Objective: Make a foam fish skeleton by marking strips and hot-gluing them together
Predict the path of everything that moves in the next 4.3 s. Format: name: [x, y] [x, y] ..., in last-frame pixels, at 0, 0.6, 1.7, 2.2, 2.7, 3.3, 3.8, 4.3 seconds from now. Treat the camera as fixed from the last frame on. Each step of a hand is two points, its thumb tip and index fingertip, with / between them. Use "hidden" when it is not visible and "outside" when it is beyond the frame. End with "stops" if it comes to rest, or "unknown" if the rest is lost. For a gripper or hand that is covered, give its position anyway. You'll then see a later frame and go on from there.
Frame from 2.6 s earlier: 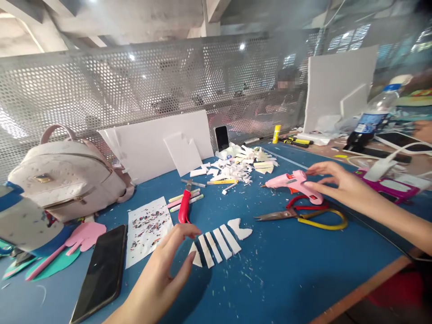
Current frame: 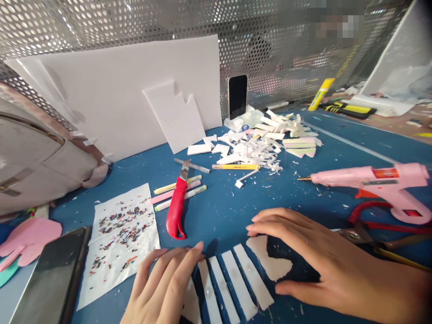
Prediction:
right hand: [278, 281]/[251, 234] [276, 274]/[252, 234] [275, 315]/[245, 243] [268, 312]/[242, 252] [268, 307]/[240, 251] [268, 309]/[241, 252] outside/[243, 258] outside

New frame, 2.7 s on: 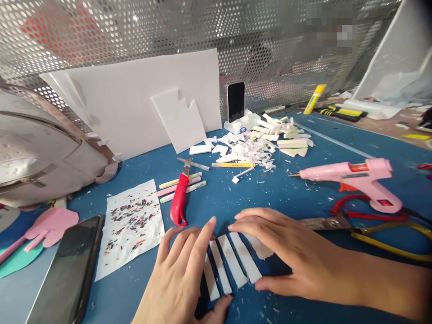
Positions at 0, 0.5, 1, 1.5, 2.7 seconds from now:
left hand: [219, 277]/[215, 222] [221, 278]/[215, 224] [223, 312]/[220, 264] outside [142, 165]/[139, 160]
right hand: [256, 278]/[232, 230] [256, 279]/[233, 230] [262, 302]/[234, 235] [276, 297]/[246, 285] unknown

